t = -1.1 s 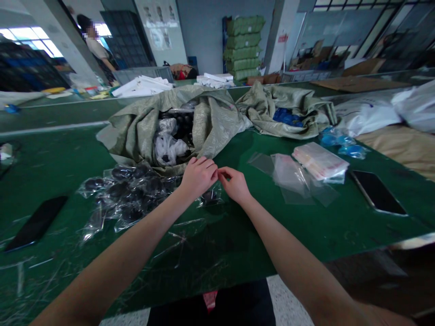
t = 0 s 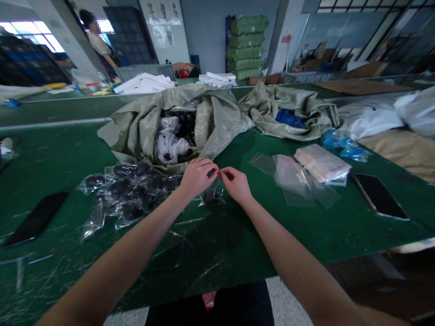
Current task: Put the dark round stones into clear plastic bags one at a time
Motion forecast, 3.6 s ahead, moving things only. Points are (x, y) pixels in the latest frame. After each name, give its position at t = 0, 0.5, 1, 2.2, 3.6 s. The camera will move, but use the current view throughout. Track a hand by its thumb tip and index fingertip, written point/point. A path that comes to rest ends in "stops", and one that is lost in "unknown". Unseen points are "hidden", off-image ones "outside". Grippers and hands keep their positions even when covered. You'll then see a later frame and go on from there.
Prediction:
left hand: (216, 170)/(217, 172) (165, 155)/(160, 159) (205, 179)/(205, 180) unknown
right hand: (221, 174)/(218, 175) (225, 168)/(225, 170) (223, 170)/(225, 168) (223, 179)/(221, 178) (221, 189)/(225, 182)

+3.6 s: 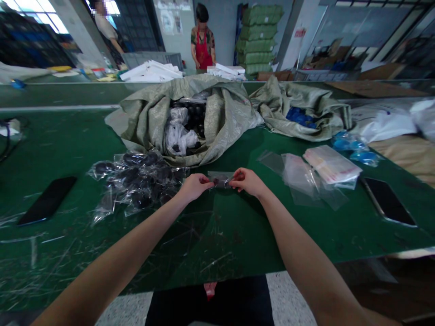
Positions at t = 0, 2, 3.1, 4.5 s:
dark stone in clear bag: (222, 182) (196, 196) stops
clear plastic bag: hidden (270, 152) (223, 159) (211, 143)
left hand: (214, 184)/(210, 185) (210, 119)/(208, 119) (225, 163)/(222, 163) (206, 146)/(201, 151)
right hand: (229, 184)/(234, 177) (277, 148)/(271, 149) (224, 166)/(224, 161) (223, 146)/(223, 149)

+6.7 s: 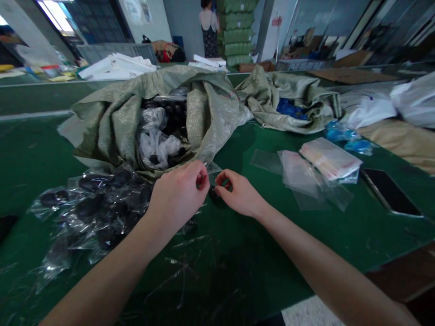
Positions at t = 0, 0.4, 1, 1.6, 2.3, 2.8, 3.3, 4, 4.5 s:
dark round stone: (215, 192) (222, 197) (224, 176) (215, 178) (209, 183) (210, 181) (213, 178) (222, 168) (225, 164)
clear plastic bag: (211, 169) (208, 173) (204, 170) (200, 171) (205, 172) (206, 171) (212, 167) (216, 164) (217, 163)
left hand: (204, 178)/(204, 179) (203, 175)/(203, 176) (208, 174)/(208, 175) (201, 169)/(202, 169) (205, 169)/(202, 175) (203, 169)/(202, 171) (208, 173)/(206, 174) (208, 177)/(204, 178) (213, 180)/(208, 182)
right hand: (219, 188)/(217, 186) (223, 203)/(215, 190) (223, 190)/(229, 170) (215, 194)/(223, 169) (213, 195)/(208, 178) (219, 189)/(207, 175) (221, 183)/(210, 170) (223, 175)/(223, 159) (223, 171)/(227, 156)

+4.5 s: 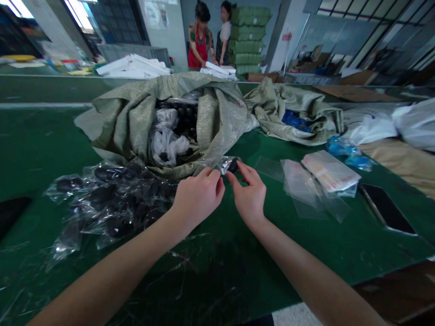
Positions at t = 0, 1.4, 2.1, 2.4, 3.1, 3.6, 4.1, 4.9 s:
dark round stone: (232, 167) (228, 162) (218, 175) (216, 176) (219, 178) (208, 183) (209, 185) (211, 181)
clear plastic bag: (225, 165) (223, 166) (216, 175) (217, 176) (219, 178) (211, 181) (209, 184) (212, 180)
left hand: (220, 180)/(215, 182) (224, 175)/(214, 183) (210, 169)/(210, 175) (207, 162)/(207, 169) (210, 157)/(211, 164) (213, 165)/(210, 170) (199, 188)/(199, 182) (200, 175)/(199, 177)
right hand: (230, 173)/(234, 160) (230, 171)/(232, 157) (224, 181)/(222, 166) (229, 171)/(227, 159) (228, 164)/(231, 146) (228, 176)/(226, 172) (218, 183)/(216, 184) (227, 172)/(228, 174)

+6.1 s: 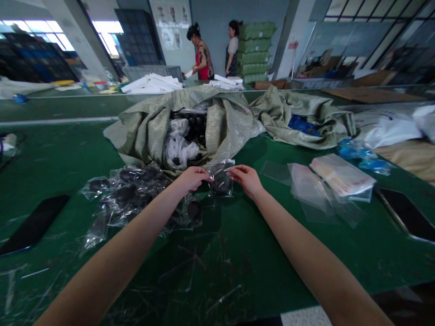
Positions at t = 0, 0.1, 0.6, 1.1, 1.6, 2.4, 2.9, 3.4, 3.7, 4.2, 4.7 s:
left hand: (214, 178)/(209, 176) (214, 179)/(209, 177) (211, 176)/(208, 179) (233, 166)/(232, 166) (232, 167)/(226, 167) (230, 166)/(231, 164) (231, 164)/(232, 165) (189, 140)/(185, 148) (219, 173)/(216, 171) (219, 177)/(219, 179) (217, 175)/(216, 178)
right hand: (230, 168)/(232, 169) (231, 167)/(232, 169) (233, 165)/(232, 167) (235, 166)/(232, 166) (235, 167)/(231, 168) (235, 167)/(233, 168) (235, 167)/(232, 168) (241, 163)/(241, 165) (241, 161)/(241, 164) (238, 166)/(238, 166) (234, 174)/(234, 174)

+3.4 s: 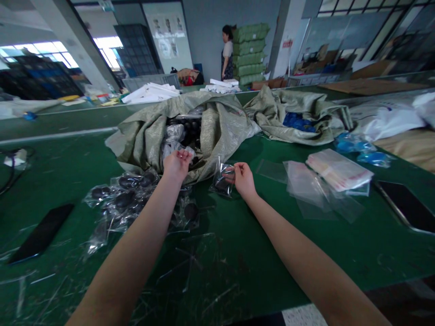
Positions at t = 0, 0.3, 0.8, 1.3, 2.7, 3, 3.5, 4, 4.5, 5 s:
left hand: (182, 145)/(179, 153) (213, 175)/(211, 173) (214, 179)/(214, 181) (212, 177)/(212, 180) (207, 170)/(208, 180) (211, 179)/(208, 183) (211, 182)/(210, 188) (212, 188)/(212, 187) stops
right hand: (235, 164)/(235, 166) (234, 162)/(235, 165) (232, 167)/(232, 167) (229, 175)/(229, 175) (232, 176)/(230, 175) (233, 177)/(230, 175) (229, 180)/(231, 175) (230, 184)/(231, 175) (229, 183)/(231, 175) (229, 185)/(234, 172)

